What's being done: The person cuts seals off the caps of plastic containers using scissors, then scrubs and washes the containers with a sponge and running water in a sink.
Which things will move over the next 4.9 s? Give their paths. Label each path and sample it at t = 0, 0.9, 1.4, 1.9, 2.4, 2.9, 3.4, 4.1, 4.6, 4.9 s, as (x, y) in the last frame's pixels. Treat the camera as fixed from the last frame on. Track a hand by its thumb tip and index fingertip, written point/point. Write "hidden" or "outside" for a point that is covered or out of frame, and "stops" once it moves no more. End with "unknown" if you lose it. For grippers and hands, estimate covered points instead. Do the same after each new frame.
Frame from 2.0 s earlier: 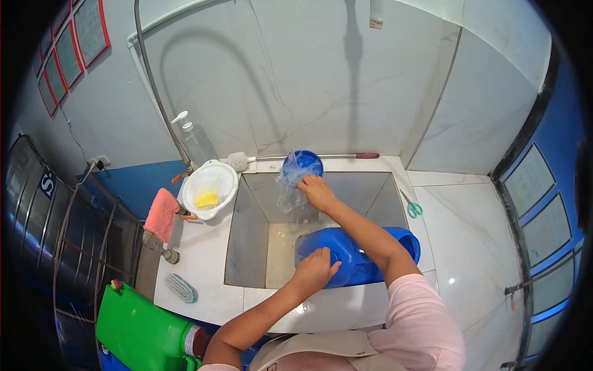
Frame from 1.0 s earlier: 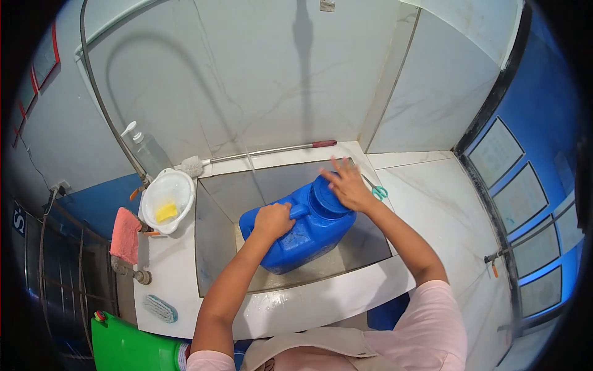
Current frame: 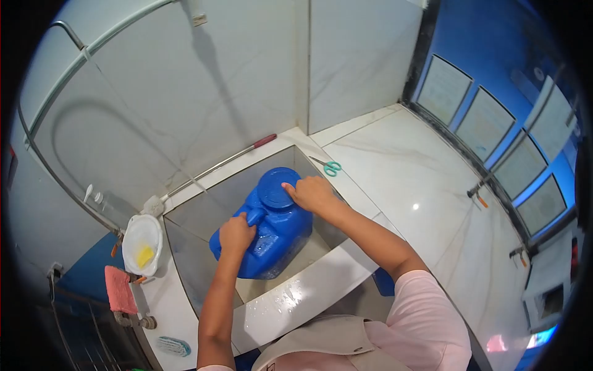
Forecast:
blue plastic jerrycan: (267, 232) (415, 112) (404, 87) (397, 87) stops
blue round lid: (279, 187) (443, 53) (429, 48) hidden hidden hidden (427, 51) stops
green plastic jerrycan: outside outside outside outside outside hidden (92, 277) (301, 233) (302, 240) (297, 243)
large red lid: outside outside outside outside outside hidden hidden (339, 207) (341, 211) (340, 213)
small red cap: outside outside outside outside outside hidden outside (263, 257) (264, 247) (268, 249)
teal-handled scissors: (328, 166) (328, 166) (328, 166) (328, 166) (328, 166) (328, 166) (328, 166) (328, 166) (266, 209) (266, 209)
large printed plastic seal: outside outside outside outside outside hidden hidden (324, 215) (325, 219) (324, 221)
left hand: (253, 227)/(246, 220) (423, 73)/(409, 59) (386, 123)/(383, 116) (235, 283)/(230, 278) outside unknown
right hand: (284, 191)/(300, 180) (384, 166)/(419, 147) (390, 112)/(409, 100) (296, 194)/(290, 178) (230, 307)/(233, 297) (231, 308)/(236, 298) (276, 221)/(274, 216) (333, 167)/(337, 164) (271, 216)/(272, 211) (271, 219)/(277, 212)

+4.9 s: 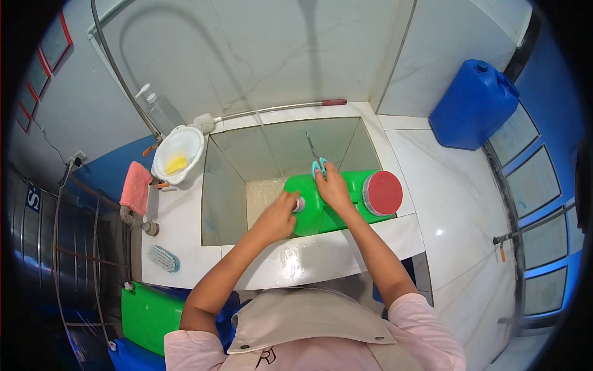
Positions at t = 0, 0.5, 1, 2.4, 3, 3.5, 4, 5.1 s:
green plastic jerrycan: (334, 203) (333, 203) (332, 203) (311, 203) (311, 203) (311, 203) (323, 203) (246, 211)
large red lid: (384, 192) (383, 192) (382, 192) (374, 193) (374, 193) (374, 193) (374, 192) (273, 208)
small red cap: (297, 203) (297, 205) (287, 198) (216, 200) (220, 186) (203, 186) (180, 214) (180, 214)
teal-handled scissors: (316, 160) (317, 160) (318, 161) (222, 196) (240, 160) (281, 134) (405, 170) (295, 140)
small printed plastic seal: (302, 204) (300, 205) (292, 198) (214, 202) (217, 187) (271, 159) hidden hidden
large printed plastic seal: (366, 193) (365, 193) (364, 192) (358, 194) (358, 194) (358, 194) (363, 192) (293, 207)
left hand: (296, 207)/(289, 199) (306, 211)/(296, 202) (300, 205)/(293, 194) (232, 200)/(232, 192) (220, 194)/(216, 186) (199, 181)/(204, 183) (192, 191)/(191, 192) (281, 205)/(267, 190)
right hand: (318, 170)/(325, 167) (317, 171)/(325, 169) (317, 169)/(324, 167) (233, 201)/(229, 186) (233, 171)/(235, 163) (280, 143)/(285, 140) (397, 167)/(397, 175) (293, 131)/(282, 136)

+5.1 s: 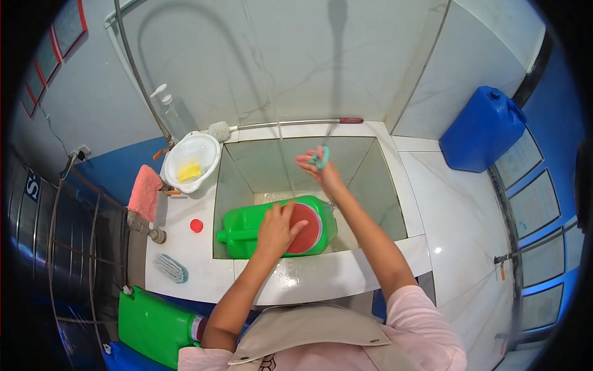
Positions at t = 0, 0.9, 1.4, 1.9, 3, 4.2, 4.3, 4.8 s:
green plastic jerrycan: (271, 229) (258, 230) (264, 225) (264, 234) stops
large red lid: (300, 228) (293, 228) (295, 225) (264, 235) (251, 202) (252, 196) (254, 194) (266, 205)
teal-handled scissors: (320, 159) (253, 196) (317, 221) (268, 174) (274, 220) (285, 216) (287, 214) (291, 192)
large printed plastic seal: (320, 228) (317, 233) (295, 250) (252, 214) (237, 185) (239, 177) (240, 173) (264, 186)
left hand: (304, 224)/(290, 208) (285, 240)/(285, 242) (288, 211)/(286, 203) (258, 218)/(251, 205) (246, 197)/(243, 185) (249, 193)/(243, 181) (243, 191)/(238, 180) (251, 202)/(240, 181)
right hand: (320, 151)/(306, 154) (251, 199)/(257, 212) (308, 217)/(314, 205) (257, 182)/(255, 188) (285, 209)/(272, 241) (296, 207)/(284, 240) (298, 204)/(286, 235) (281, 203)/(284, 185)

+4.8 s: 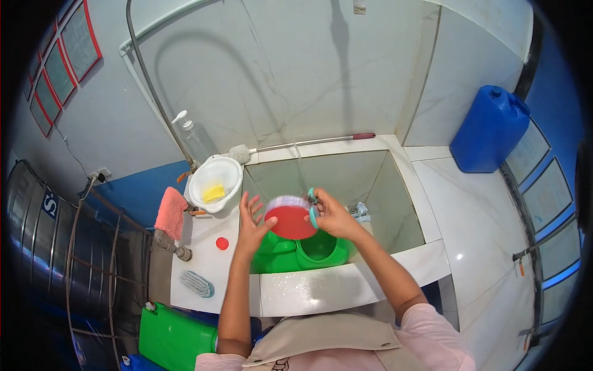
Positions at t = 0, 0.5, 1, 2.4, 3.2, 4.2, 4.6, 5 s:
large red lid: (290, 219) (278, 204) (278, 201) (277, 208) (263, 215) (207, 185) (199, 229) (211, 254)
teal-handled scissors: (312, 206) (307, 235) (311, 229) (294, 241) (299, 200) (346, 171) (253, 221) (219, 230)
large printed plastic seal: (288, 201) (277, 203) (280, 204) (275, 205) (260, 215) (314, 195) hidden hidden
left hand: (276, 217)/(265, 199) (279, 215)/(269, 208) (279, 215)/(273, 206) (279, 217)/(272, 211) (263, 224)/(258, 217) (205, 204)/(194, 195) (184, 231)/(179, 224) (191, 250)/(195, 248)
right hand: (303, 217)/(306, 200) (313, 226)/(309, 256) (319, 216)/(314, 252) (292, 236)/(293, 256) (288, 209)/(300, 209) (345, 178)/(349, 171) (252, 222)/(247, 209) (226, 230)/(222, 226)

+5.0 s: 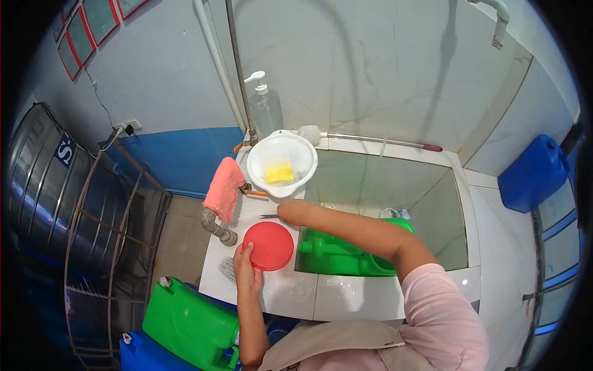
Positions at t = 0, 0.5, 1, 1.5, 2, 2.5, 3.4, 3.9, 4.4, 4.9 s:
green plastic jerrycan: (350, 251) (360, 246) (359, 227) (363, 238) (362, 244) (371, 226) (380, 221) (364, 219) (353, 225) (352, 227)
teal-handled scissors: (272, 216) (389, 171) (455, 217) (381, 183) (271, 202) (289, 207) stops
yellow sponge: (280, 173) (280, 173) (280, 173) (280, 173) (280, 173) (324, 160) (417, 177) (398, 189) (383, 198) (393, 209)
left hand: (250, 241)/(253, 238) (341, 256)/(340, 242) (321, 224)/(321, 210) (359, 244)/(358, 239) (350, 252)/(350, 243) (369, 224)/(359, 221) (381, 214)/(365, 212) (347, 207)/(333, 219) (327, 208)/(316, 220) (325, 209)/(315, 220)
right hand: (287, 219)/(282, 214) (401, 186)/(404, 176) (466, 227)/(471, 218) (395, 191)/(393, 177) (281, 205)/(285, 203) (324, 165)/(323, 155) (414, 185)/(413, 179) (357, 239)/(352, 234) (378, 207)/(378, 199) (387, 213)/(389, 209)

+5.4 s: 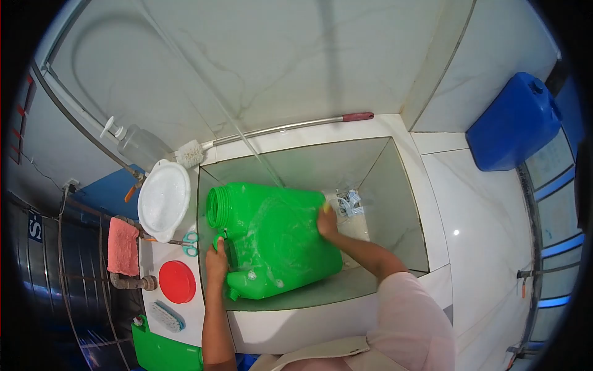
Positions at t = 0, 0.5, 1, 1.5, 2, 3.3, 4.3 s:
green plastic jerrycan: (275, 239) (294, 241) (329, 235) (311, 242) (297, 247) (277, 240) (298, 242)
yellow sponge: (326, 206) (320, 188) (317, 187) (314, 186) (340, 191) (260, 204) (343, 169)
left hand: (220, 237)/(221, 247) (241, 246)/(238, 251) (323, 210)/(311, 195) (304, 224)/(294, 204) (289, 244)/(280, 225) (222, 224)/(225, 226) (281, 235)/(264, 233)
right hand: (314, 211)/(318, 207) (313, 184)/(308, 187) (352, 206)/(340, 209) (329, 188)/(331, 178) (338, 192)/(333, 186) (265, 220)/(268, 203) (343, 173)/(333, 175)

